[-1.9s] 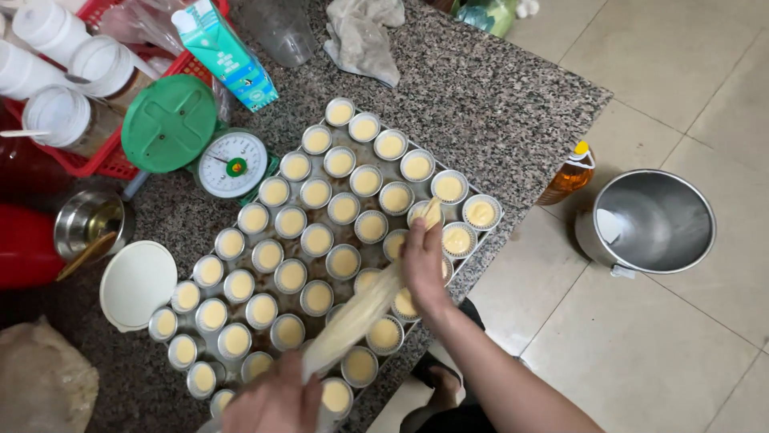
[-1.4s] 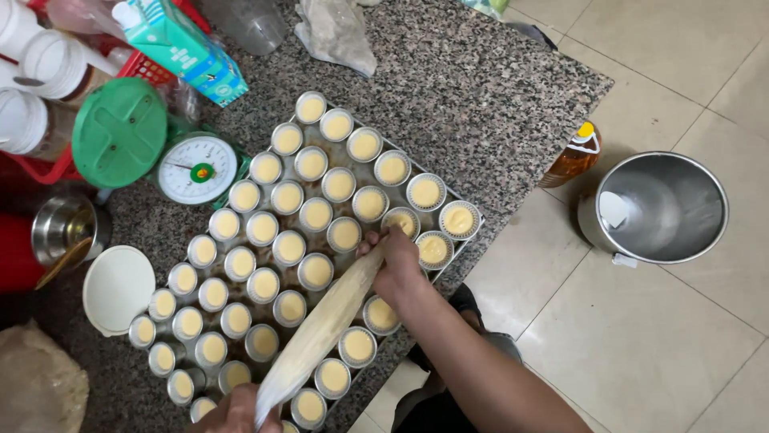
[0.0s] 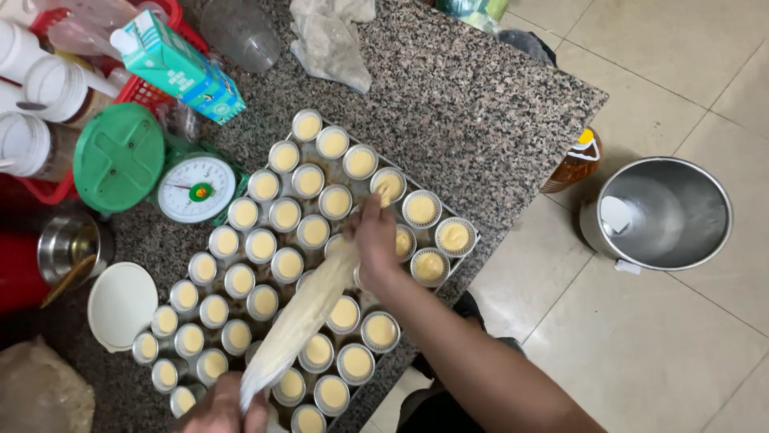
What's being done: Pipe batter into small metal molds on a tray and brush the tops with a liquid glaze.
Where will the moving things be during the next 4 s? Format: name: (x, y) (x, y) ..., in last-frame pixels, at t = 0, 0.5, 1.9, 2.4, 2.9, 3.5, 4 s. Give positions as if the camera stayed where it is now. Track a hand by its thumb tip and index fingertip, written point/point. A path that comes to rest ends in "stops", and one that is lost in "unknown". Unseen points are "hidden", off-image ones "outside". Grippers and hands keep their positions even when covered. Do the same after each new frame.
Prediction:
plastic piping bag of batter: (303, 315) (318, 288) (280, 372) outside outside outside outside
left hand: (257, 392)/(250, 378) (283, 359)/(274, 347) outside outside outside outside outside
right hand: (374, 195)/(360, 210) (378, 186)/(376, 180) (278, 269)/(251, 257) (178, 420)/(169, 415) outside outside outside

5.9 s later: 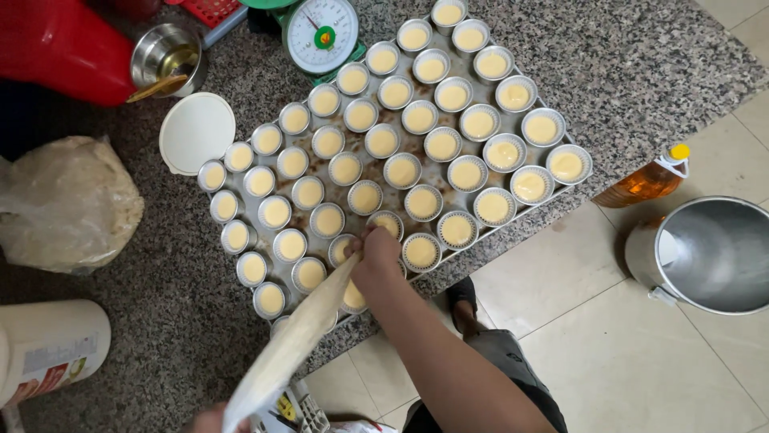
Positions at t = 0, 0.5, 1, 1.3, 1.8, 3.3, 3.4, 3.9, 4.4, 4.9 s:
plastic piping bag of batter: (298, 334) (292, 333) (240, 274) (192, 220) (320, 225) (390, 182) (392, 181) (391, 175) (377, 193) (378, 194)
right hand: (382, 229)/(369, 223) (352, 238)/(322, 234) (230, 272)/(183, 264) (180, 308)/(136, 310) (330, 189)/(328, 182) (410, 74)/(406, 74) (413, 73)/(409, 72) (419, 71)/(411, 68) (422, 75)/(411, 73) (419, 74)/(420, 67)

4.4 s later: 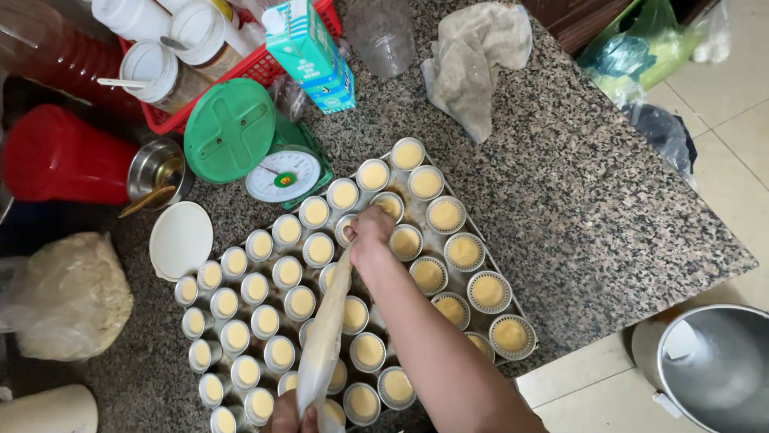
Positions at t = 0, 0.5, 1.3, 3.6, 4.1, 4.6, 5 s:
plastic piping bag of batter: (324, 331) (323, 334) (304, 332) (320, 354) (229, 385) (143, 415) (196, 382)
left hand: (310, 410)/(302, 391) (312, 412)/(306, 391) (274, 409)/(274, 398) unknown
right hand: (379, 208)/(366, 209) (375, 208)/(375, 205) (372, 221)/(357, 215) (406, 241)/(393, 239) (377, 244)/(361, 246) (289, 299)/(267, 295) (234, 426)/(202, 415)

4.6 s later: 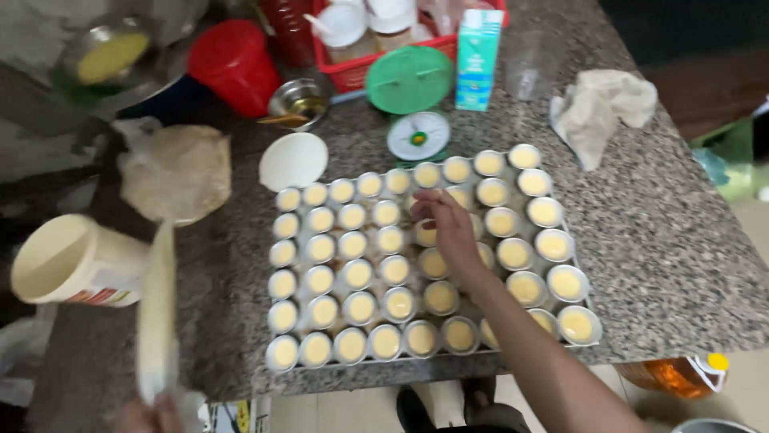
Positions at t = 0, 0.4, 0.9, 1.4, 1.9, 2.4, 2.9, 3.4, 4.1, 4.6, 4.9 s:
plastic piping bag of batter: (156, 313) (220, 301) (211, 313) stops
small steel bowl of glaze with brush: (298, 103) (298, 103) (298, 103) (298, 103) (298, 103) (298, 103) (298, 103) (298, 103) (301, 106) (274, 90) (265, 140)
left hand: (167, 398)/(169, 403) (220, 355)/(194, 332) (278, 361)/(297, 321) (358, 318)/(374, 280) (329, 255)/(346, 242) (377, 184)/(384, 169) (380, 186)/(376, 182) (306, 180)/(317, 158) (300, 124)/(307, 119) (254, 106)/(258, 114) (219, 153)/(231, 153)
right hand: (435, 205)/(416, 197) (380, 270)/(354, 254) (326, 344)/(284, 330) (391, 311)/(356, 293) (373, 248)/(352, 219) (406, 165)/(415, 173) (403, 168)/(409, 176) (398, 162)/(404, 165) (428, 159)/(431, 154) (420, 166)/(420, 161) (390, 168)/(387, 163)

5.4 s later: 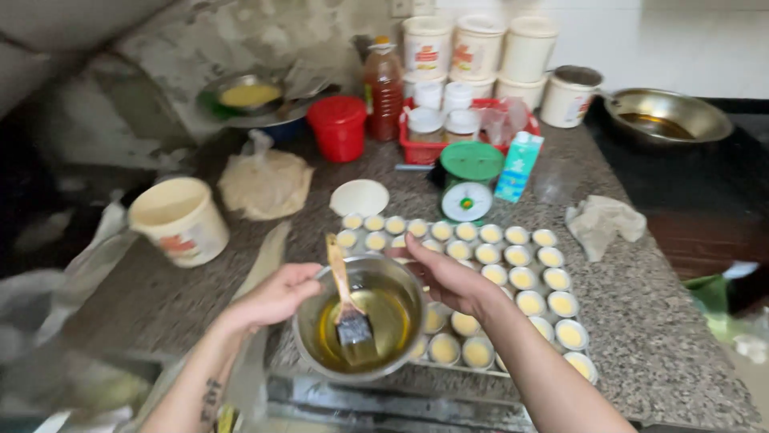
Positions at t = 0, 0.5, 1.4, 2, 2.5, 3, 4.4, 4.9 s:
small steel bowl of glaze with brush: (358, 318) outside outside outside outside outside (372, 327) (433, 267)
white plastic scraper: hidden hidden (185, 411) (185, 411) (185, 411) (193, 403) (167, 405) (242, 288)
left hand: (313, 291)/(331, 286) (234, 414)/(250, 399) (180, 432)/outside (211, 432)/(181, 403) (215, 409)/(171, 392) (217, 425)/(179, 391) (158, 405)/(177, 387) (252, 312)/(240, 297)
right hand: (413, 233)/(392, 255) (277, 403)/(285, 400) outside outside outside outside (409, 319)/(398, 327) (467, 263)/(458, 270)

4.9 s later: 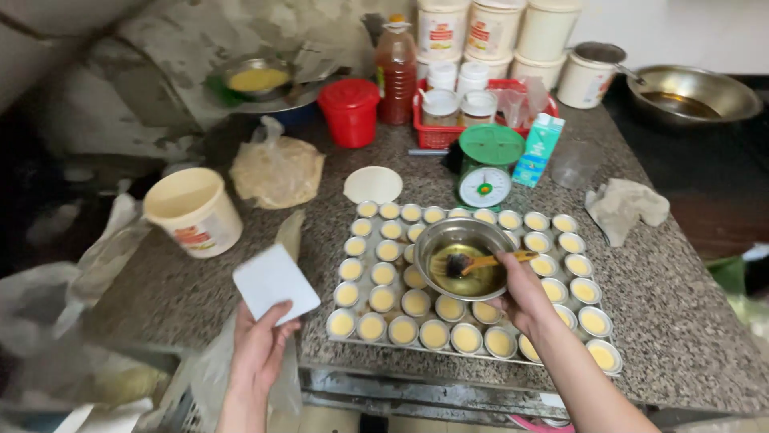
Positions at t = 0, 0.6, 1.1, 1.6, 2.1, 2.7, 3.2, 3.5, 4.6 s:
small steel bowl of glaze with brush: (465, 259) (429, 218) (418, 203) (407, 193) (412, 202) (440, 210) (436, 211) (434, 212) (434, 229)
white plastic scraper: (275, 285) (383, 162) (395, 167) (376, 150) (353, 149) (363, 172) (358, 190) (353, 191) (345, 234)
left hand: (285, 308)/(270, 293) (384, 171)/(378, 180) (393, 186)/(391, 181) (376, 169)/(374, 164) (349, 159)/(348, 168) (355, 183)/(356, 185) (350, 199)/(356, 201) (349, 203)/(351, 202) (337, 246)/(344, 245)
right hand: (502, 254)/(491, 261) (456, 210)/(461, 229) (439, 195)/(444, 207) (423, 187)/(432, 200) (432, 198)/(443, 210) (460, 208)/(465, 222) (459, 209)/(463, 223) (455, 209)/(460, 224) (457, 230)/(459, 241)

